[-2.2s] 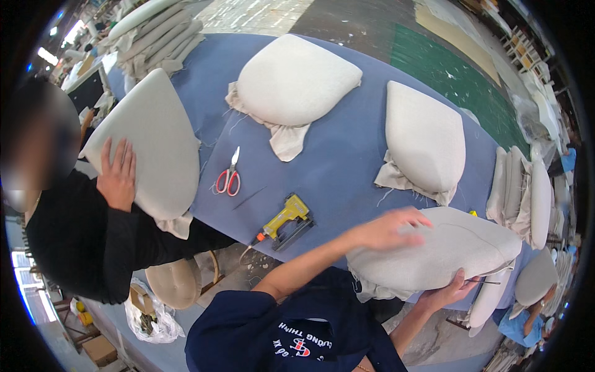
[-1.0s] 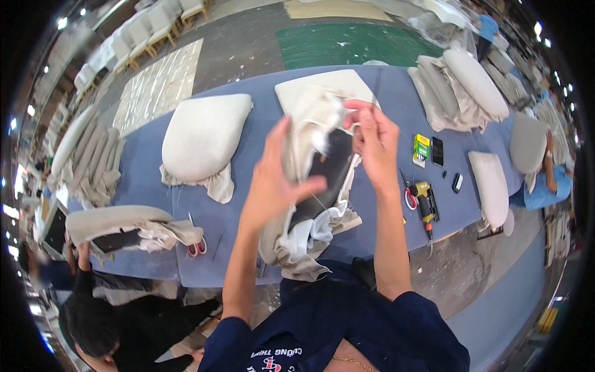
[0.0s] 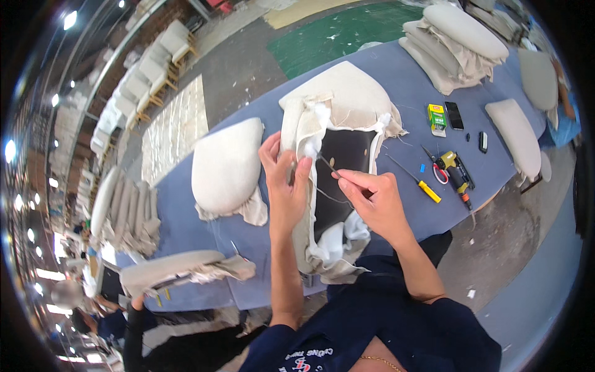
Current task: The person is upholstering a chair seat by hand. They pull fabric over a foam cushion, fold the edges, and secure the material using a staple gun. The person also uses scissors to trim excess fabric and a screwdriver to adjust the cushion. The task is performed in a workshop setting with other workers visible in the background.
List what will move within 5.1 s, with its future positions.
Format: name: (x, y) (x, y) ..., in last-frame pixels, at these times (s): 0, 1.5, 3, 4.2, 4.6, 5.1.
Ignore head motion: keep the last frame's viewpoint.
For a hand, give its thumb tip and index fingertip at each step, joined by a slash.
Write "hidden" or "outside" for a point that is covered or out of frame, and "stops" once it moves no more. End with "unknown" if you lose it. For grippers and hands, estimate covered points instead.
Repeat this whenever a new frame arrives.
beige fabric-covered seat cushion: (333, 186) (376, 211) (391, 221) (383, 205) (369, 215) (374, 212)
thin metal upholstery pick: (335, 171) (371, 203) (536, 325) hidden (409, 233) (403, 232)
left hand: (308, 160)/(301, 159) (350, 155)/(341, 136) (400, 167)/(395, 143) (406, 179)/(415, 155) (411, 185)/(420, 160) (415, 184)/(421, 154)
right hand: (343, 186)/(338, 176) (369, 215)/(358, 216) unknown

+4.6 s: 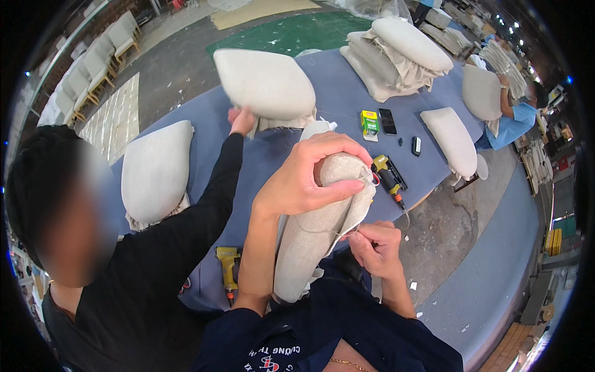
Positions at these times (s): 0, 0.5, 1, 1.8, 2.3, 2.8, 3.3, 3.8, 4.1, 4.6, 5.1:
beige fabric-covered seat cushion: (314, 219) (320, 216) (333, 210) (336, 216) (343, 213) (307, 213) (313, 221) (307, 215) (317, 215) (316, 216) (299, 224)
thin metal upholstery pick: (353, 234) (348, 234) (342, 234) hidden hidden hidden hidden hidden hidden hidden (337, 258)
left hand: (355, 189)/(365, 164) (361, 188)/(367, 159) (349, 183)/(356, 162) (407, 201)/(405, 182) (385, 197)/(392, 180) (376, 186)/(373, 176) (390, 184)/(384, 174) (369, 170)/(364, 172) (376, 177)/(371, 176) (365, 176)/(358, 177) (336, 193)/(327, 188)
right hand: (353, 232)/(339, 238) (352, 230)/(341, 238) (341, 244)/(335, 242) (387, 244)/(383, 258) (369, 240)/(363, 243) (365, 231)/(372, 249) (384, 225)/(381, 249) (361, 233)/(371, 250) (359, 228)/(367, 247) (347, 227)/(356, 249) (322, 254)/(329, 268)

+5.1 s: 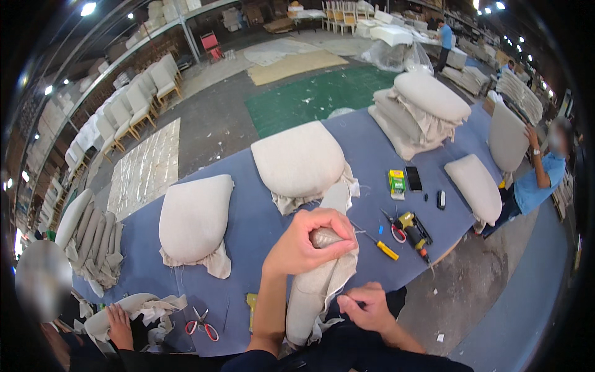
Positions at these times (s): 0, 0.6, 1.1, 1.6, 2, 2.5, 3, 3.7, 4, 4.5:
beige fabric-covered seat cushion: (321, 270) (322, 275) (289, 282) (313, 276) (318, 275) (321, 255) (328, 227) (336, 204) (328, 233) (321, 233)
thin metal upholstery pick: (353, 301) (359, 293) (318, 301) (338, 288) (352, 278) (367, 266) (331, 274) (345, 265) hidden hidden
left hand: (352, 245)/(345, 241) (364, 241)/(357, 238) (306, 285)/(290, 235) (341, 281)/(331, 229) (339, 258)/(343, 245) (310, 200)/(300, 185) (301, 249)/(276, 226) (329, 231)/(315, 205) (344, 227)/(325, 200) (336, 224)/(317, 196)
right hand: (340, 297)/(346, 310) (353, 296)/(347, 301) (312, 305)/(309, 306) (333, 297)/(329, 299) (341, 301)/(335, 307) (361, 282)/(357, 285) (317, 280)/(314, 285) (329, 278)/(331, 269) (339, 286)/(339, 278) (343, 260)/(346, 254)

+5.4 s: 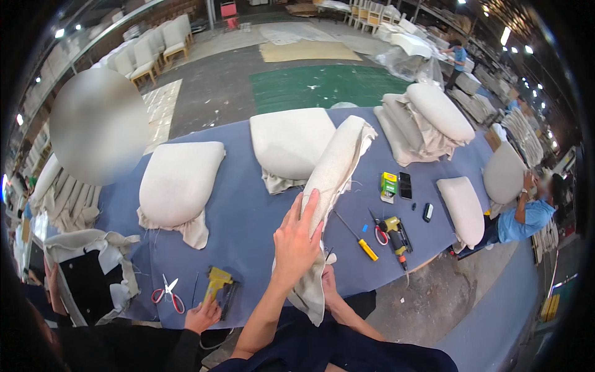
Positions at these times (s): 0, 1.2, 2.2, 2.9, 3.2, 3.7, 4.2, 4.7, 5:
beige fabric-covered seat cushion: (325, 205) (266, 252) (282, 272) (292, 280) (281, 279) (289, 256) (297, 257) (291, 248) (295, 241)
thin metal upholstery pick: (328, 256) (372, 268) (406, 218) (374, 230) (359, 236) (333, 245) (322, 254) (314, 248) (319, 242)
left hand: (321, 225)/(317, 191) (288, 233)/(256, 195) (345, 235)/(339, 227) (353, 248)/(342, 238) (330, 249)/(323, 239) (294, 242)/(294, 240) (283, 229)/(283, 232) (286, 232)/(284, 233) (294, 225)/(290, 226)
right hand: (309, 271)/(303, 269) (349, 266)/(345, 254) (378, 213)/(371, 207) (360, 195)/(358, 187) (357, 201)/(358, 197) (315, 246)/(329, 227) (332, 268)/(327, 257) (319, 259)/(313, 249) (327, 262)/(325, 247)

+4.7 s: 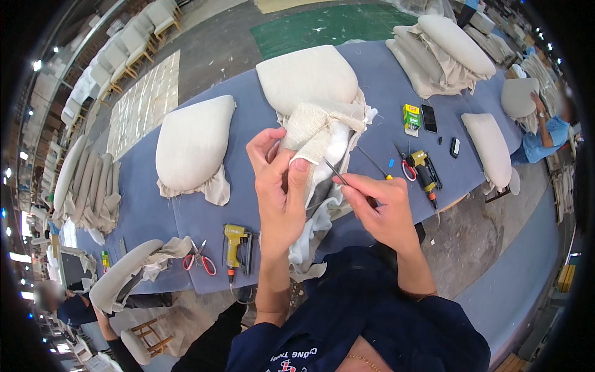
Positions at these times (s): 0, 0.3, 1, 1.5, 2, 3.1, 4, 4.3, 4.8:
beige fabric-covered seat cushion: (314, 177) (318, 169) (329, 164) (339, 155) (342, 200) (367, 182) (377, 201) (377, 204) (381, 205)
thin metal upholstery pick: (339, 176) (345, 169) (364, 175) (383, 182) (377, 207) (413, 209) (443, 223) (437, 222) (435, 226)
left hand: (306, 158)/(305, 162) (314, 150)/(311, 154) (347, 163)/(342, 158) (355, 163)/(353, 155) (388, 146)/(389, 147) (404, 166)/(415, 142) (423, 186)/(439, 148) (421, 192)/(442, 149) (425, 190)/(442, 154)
right hand: (346, 187)/(339, 177) (355, 190)/(351, 174) (364, 185)/(362, 171) (371, 178)/(372, 174) (371, 210)/(370, 210) (396, 199)/(392, 199) (421, 215)/(420, 216) (416, 218)/(416, 222) (415, 214)/(414, 218)

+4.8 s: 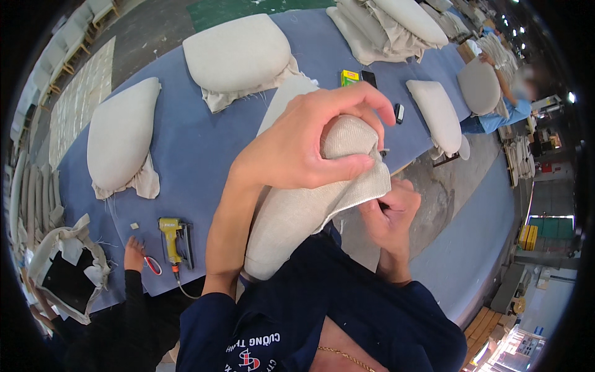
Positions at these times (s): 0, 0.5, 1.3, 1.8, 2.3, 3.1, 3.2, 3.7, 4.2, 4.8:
beige fabric-covered seat cushion: (307, 186) (315, 187) (314, 187) (305, 198) (304, 195) (261, 189) (202, 190) (162, 247) (196, 213) (208, 166)
thin metal upholstery pick: (381, 205) (374, 215) hidden hidden hidden (339, 219) (312, 199) (303, 124) hidden hidden
left hand: (364, 163)/(384, 118) (370, 159)/(386, 114) (366, 166)/(378, 124) (362, 177)/(376, 136) (365, 181)/(385, 141) (290, 183)/(302, 129) (226, 191)/(220, 150) (185, 261)/(117, 230) (220, 255)/(173, 249) (200, 160)/(178, 122)
right hand: (354, 192)/(353, 196) (351, 197)/(349, 198) (354, 200)/(352, 201) (360, 214)/(356, 212) (377, 213)/(378, 212) (340, 224)/(337, 227) (325, 208)/(326, 216) (314, 127)/(320, 118) (175, 120)/(184, 128) (270, 89)/(260, 74)

